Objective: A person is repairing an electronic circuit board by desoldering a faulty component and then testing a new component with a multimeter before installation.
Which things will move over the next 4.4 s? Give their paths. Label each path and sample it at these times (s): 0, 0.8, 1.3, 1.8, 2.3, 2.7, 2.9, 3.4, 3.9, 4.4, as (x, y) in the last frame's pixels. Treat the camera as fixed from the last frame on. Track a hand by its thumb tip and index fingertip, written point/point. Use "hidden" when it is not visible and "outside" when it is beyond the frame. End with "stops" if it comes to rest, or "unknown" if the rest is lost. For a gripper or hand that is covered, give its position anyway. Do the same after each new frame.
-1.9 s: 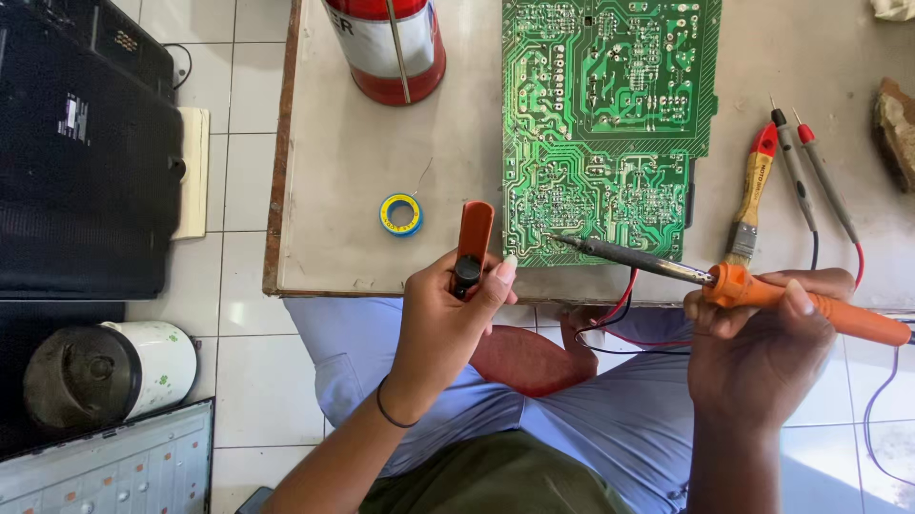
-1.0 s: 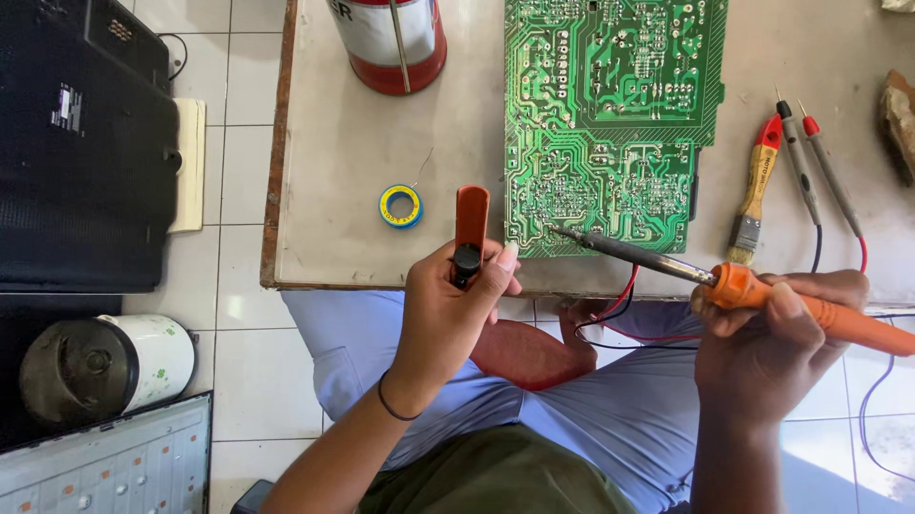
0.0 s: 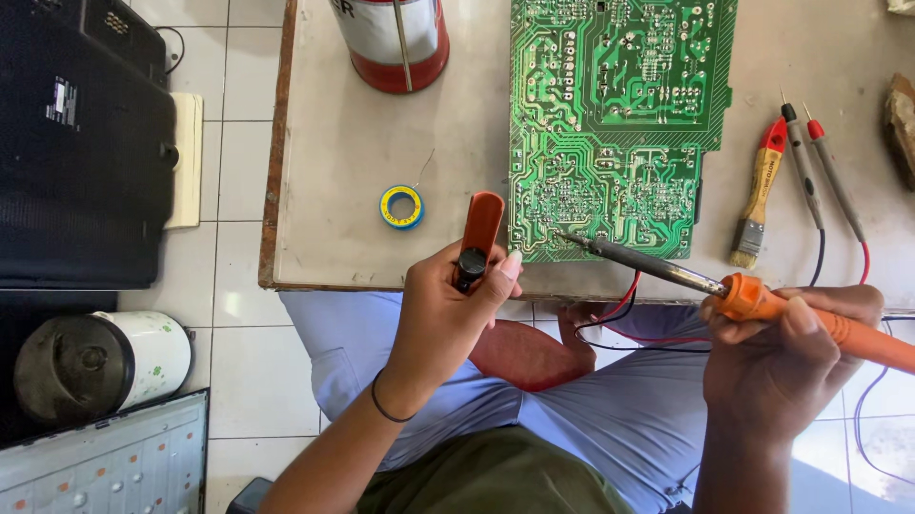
orange soldering iron: (739, 297) (734, 308) (786, 290) (758, 287) (754, 290) (722, 295) (691, 297) (901, 297) outside outside
red and black desoldering pump: (472, 261) (474, 263) (471, 269) (470, 266) (472, 265) (473, 266) (475, 266) (474, 264) (430, 206) (461, 193)
left hand: (516, 261)/(502, 285) (516, 260)/(501, 285) (512, 265)/(502, 287) (512, 262)/(502, 285) (512, 259)/(502, 285) (515, 261)/(508, 282) (515, 261)/(507, 283) (513, 279)/(500, 226) (483, 252)/(423, 169) (475, 232)/(448, 187)
right hand: (790, 309)/(801, 306) (807, 318)/(782, 320) (865, 296)/(854, 292) (828, 294)/(833, 325) (825, 296)/(809, 318) (770, 276)/(777, 299) (717, 267)/(770, 301) (902, 307)/(895, 344) outside outside

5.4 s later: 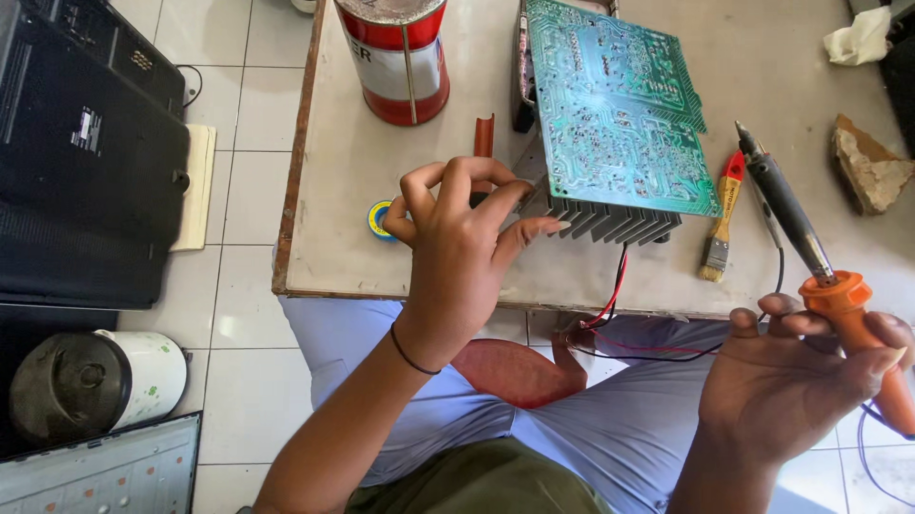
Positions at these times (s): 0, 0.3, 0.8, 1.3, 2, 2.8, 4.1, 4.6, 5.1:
orange soldering iron: (833, 293) (837, 295) (828, 301) (832, 305) (890, 319) outside (906, 326) outside outside
circuit board with heat sinks: (618, 121) (628, 121) (629, 120) (676, 121) (734, 84) (676, 151) (664, 170) stops
left hand: (556, 223)/(530, 204) (572, 214)/(544, 185) (610, 175)/(589, 134) (671, 151)/(663, 115) (719, 146)/(727, 155) (689, 223)/(722, 221) (573, 258)/(598, 249) (583, 261)/(585, 243) (600, 264)/(615, 230)
right hand: (889, 359)/(867, 326) (888, 361)/(873, 332) (886, 357)/(873, 337) (899, 355)/(882, 336) outside outside outside/(909, 339) outside outside

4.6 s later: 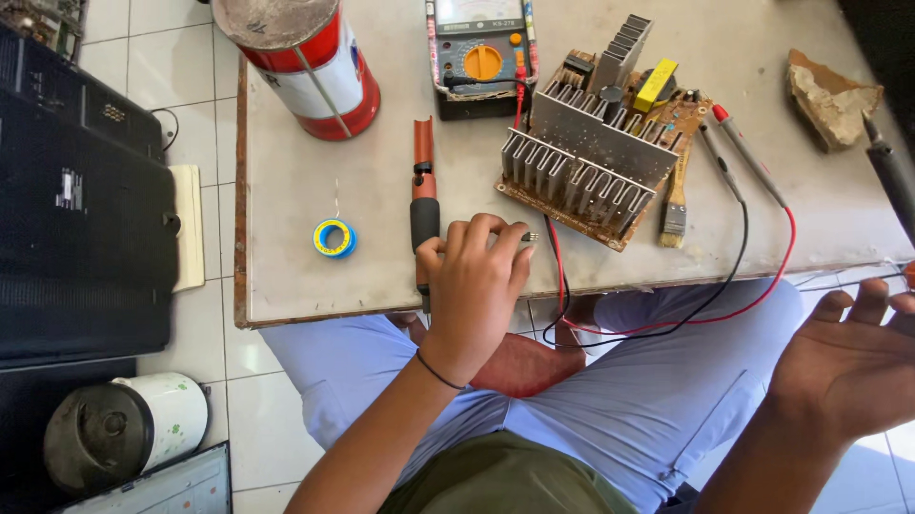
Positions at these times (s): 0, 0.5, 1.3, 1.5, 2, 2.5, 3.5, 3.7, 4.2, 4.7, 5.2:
orange soldering iron: (906, 228) outside (858, 155) (855, 157) stops
circuit board with heat sinks: (603, 143) (603, 143) (602, 129) (612, 115) outside (674, 10) (638, 33) stops
small black transistor: (528, 237) (521, 243) (518, 232) (518, 232) (518, 232) (518, 232) (529, 349) (531, 349) (533, 320) (492, 213) (494, 238)
left hand: (522, 253)/(520, 235) (539, 254)/(545, 218) (592, 180)/(622, 128) (613, 157)/(636, 92) (745, 8)/outside (654, 63)/outside (529, 352)/(526, 326) (522, 346)/(528, 326) (528, 329)/(519, 293) (487, 223)/(503, 159) (453, 237)/(448, 191)
right hand: outside/(909, 306) outside outside/(891, 149) outside/(854, 160) (700, 186)/(692, 187) (603, 197)/(605, 167) (540, 347)/(554, 281) (544, 347)/(566, 290) (557, 300)/(552, 260) (582, 302)/(567, 291) (683, 280)/(679, 272)

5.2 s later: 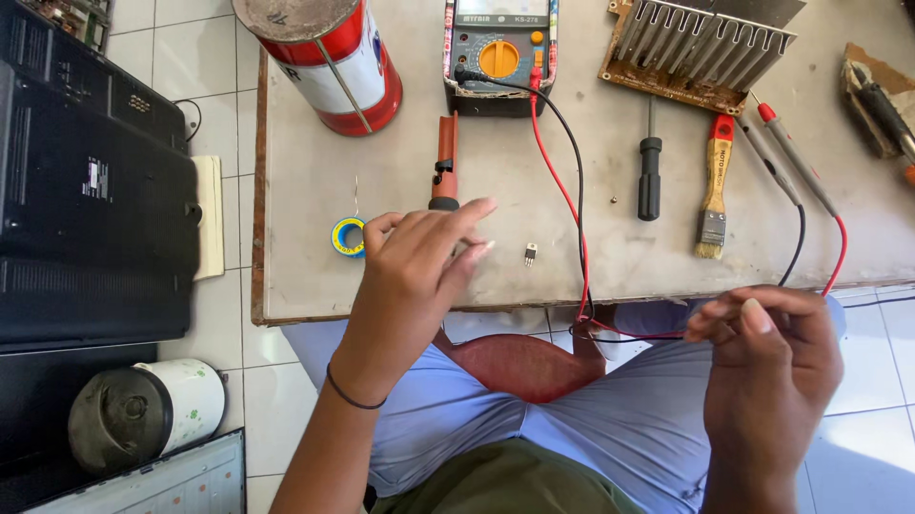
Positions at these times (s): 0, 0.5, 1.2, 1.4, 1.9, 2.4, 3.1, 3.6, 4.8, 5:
red and black desoldering pump: (443, 200) (443, 200) (443, 200) (443, 200) (445, 211) (435, 231) stops
small black transistor: (530, 254) (530, 254) (530, 254) (526, 250) (535, 306) (536, 476) (549, 473) (560, 450) hidden hidden
left hand: (488, 254)/(486, 207) (451, 254)/(444, 237) (456, 273)/(446, 238) (455, 275)/(448, 239) (472, 295)/(493, 273) (473, 374)/(542, 361) (502, 352)/(517, 305) (506, 443)/(569, 363) (508, 466)/(591, 339) (505, 475)/(591, 351)
right hand: (742, 312)/(737, 302) (544, 288)/(560, 257) (531, 266)/(541, 239) (531, 266)/(532, 243) (529, 320)/(542, 291) (545, 432)/(540, 474) (563, 432)/(560, 463) (567, 461)/(580, 436) (595, 461)/(582, 486) (602, 466)/(587, 496)

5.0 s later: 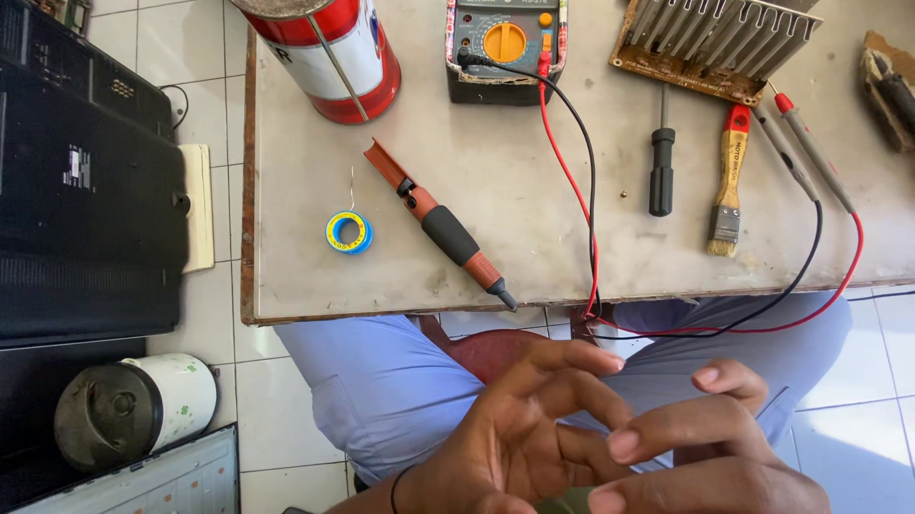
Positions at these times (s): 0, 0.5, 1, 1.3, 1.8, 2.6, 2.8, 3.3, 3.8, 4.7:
small black transistor: hidden hidden hidden hidden hidden (592, 496) (593, 506) outside outside outside
left hand: (521, 510)/(608, 360) outside/(637, 375) outside/(634, 368) outside/(636, 369) outside/(631, 408) outside/(623, 363) outside/(624, 363) outside/(647, 384) outside/(653, 389) (530, 430)/(577, 373)
right hand: (629, 496)/outside (674, 509)/outside outside outside outside outside/(716, 496) outside/(631, 477) outside outside outside

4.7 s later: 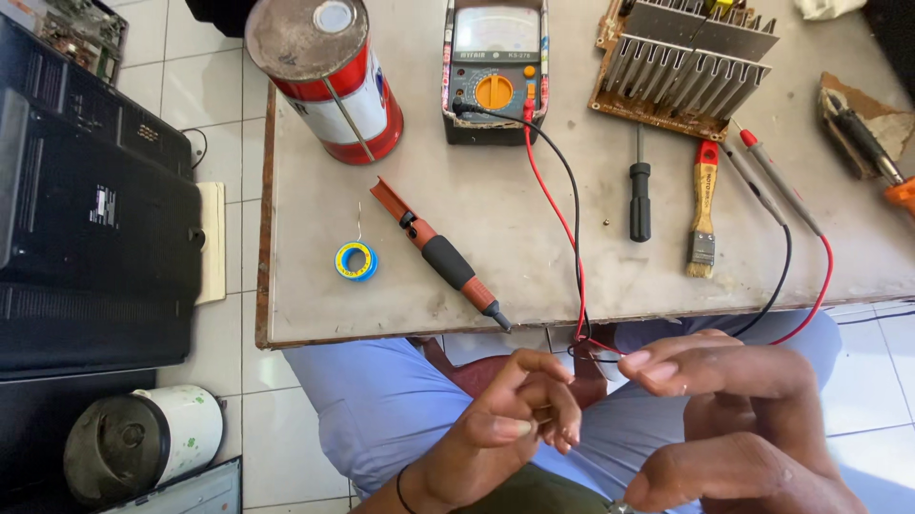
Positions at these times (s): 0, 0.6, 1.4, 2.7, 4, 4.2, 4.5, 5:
small black transistor: (618, 507) hidden hidden hidden hidden hidden hidden (521, 402)
left hand: (520, 428)/(563, 378) (542, 452)/(545, 421) outside/(603, 473) outside (491, 429)/(474, 423) (491, 429)/(477, 420) (476, 409)/(480, 393) (529, 429)/(503, 391)
right hand: (671, 513)/(626, 496) outside outside/(665, 479) outside (487, 416)/(478, 406) (485, 412)/(481, 403) (492, 393)/(486, 380) (531, 410)/(533, 378)

